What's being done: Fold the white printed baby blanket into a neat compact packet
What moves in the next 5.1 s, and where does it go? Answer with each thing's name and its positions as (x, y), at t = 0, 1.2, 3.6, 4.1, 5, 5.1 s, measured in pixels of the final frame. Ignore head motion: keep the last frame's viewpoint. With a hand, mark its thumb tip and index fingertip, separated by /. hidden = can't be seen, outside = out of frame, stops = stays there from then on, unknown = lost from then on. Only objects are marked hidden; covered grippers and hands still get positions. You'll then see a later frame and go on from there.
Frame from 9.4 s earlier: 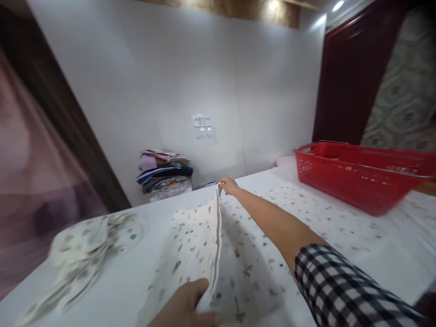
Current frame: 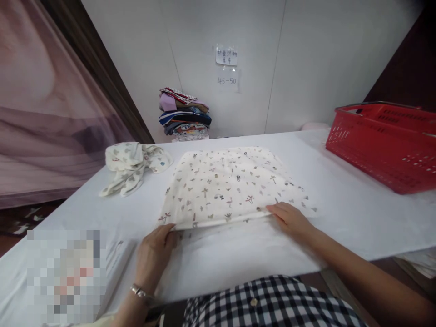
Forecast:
white printed baby blanket: (228, 184) (229, 186) (229, 192) (232, 189) (229, 194) (229, 193)
left hand: (173, 233)/(176, 227) (194, 237)/(195, 238) (182, 159)/(179, 160) (196, 182)/(201, 168) (172, 160)/(172, 158) (169, 158)/(167, 157)
right hand: (275, 214)/(265, 209) (277, 215)/(273, 219) (261, 153)/(263, 154) (259, 157)/(260, 153) unknown

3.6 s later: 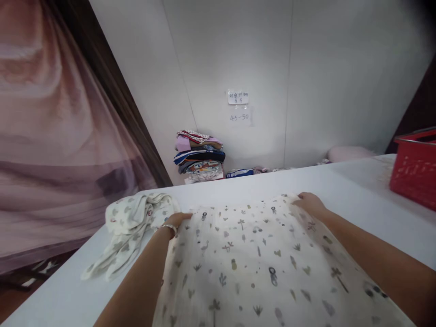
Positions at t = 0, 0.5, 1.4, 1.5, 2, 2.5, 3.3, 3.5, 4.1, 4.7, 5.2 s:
left hand: (192, 213)/(189, 215) (208, 258)/(214, 234) (180, 216)/(182, 211) (177, 212)/(176, 209) (201, 221)/(198, 213) (208, 227)/(208, 216) (201, 233)/(210, 225) (202, 233)/(210, 225) (205, 230)/(209, 220) stops

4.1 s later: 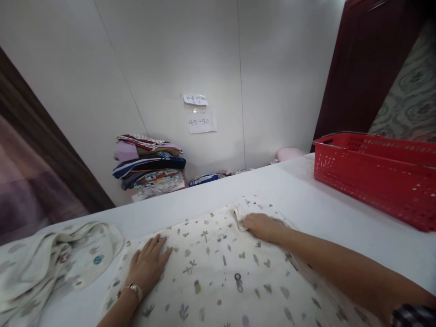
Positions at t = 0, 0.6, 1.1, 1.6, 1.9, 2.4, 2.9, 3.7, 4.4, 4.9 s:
left hand: (161, 259)/(167, 244) (160, 259)/(167, 244) (161, 259)/(168, 245) (161, 259)/(168, 246) (162, 256)/(167, 243) (163, 256)/(167, 241) (163, 255)/(166, 241) (160, 259)/(167, 244) (166, 252)/(165, 239) (167, 252)/(164, 239)
right hand: (249, 224)/(246, 226) (261, 200)/(259, 200) (252, 224)/(249, 226) (255, 221)/(250, 219) (251, 200)/(252, 195) (256, 187)/(257, 184) (244, 219)/(238, 212) unknown

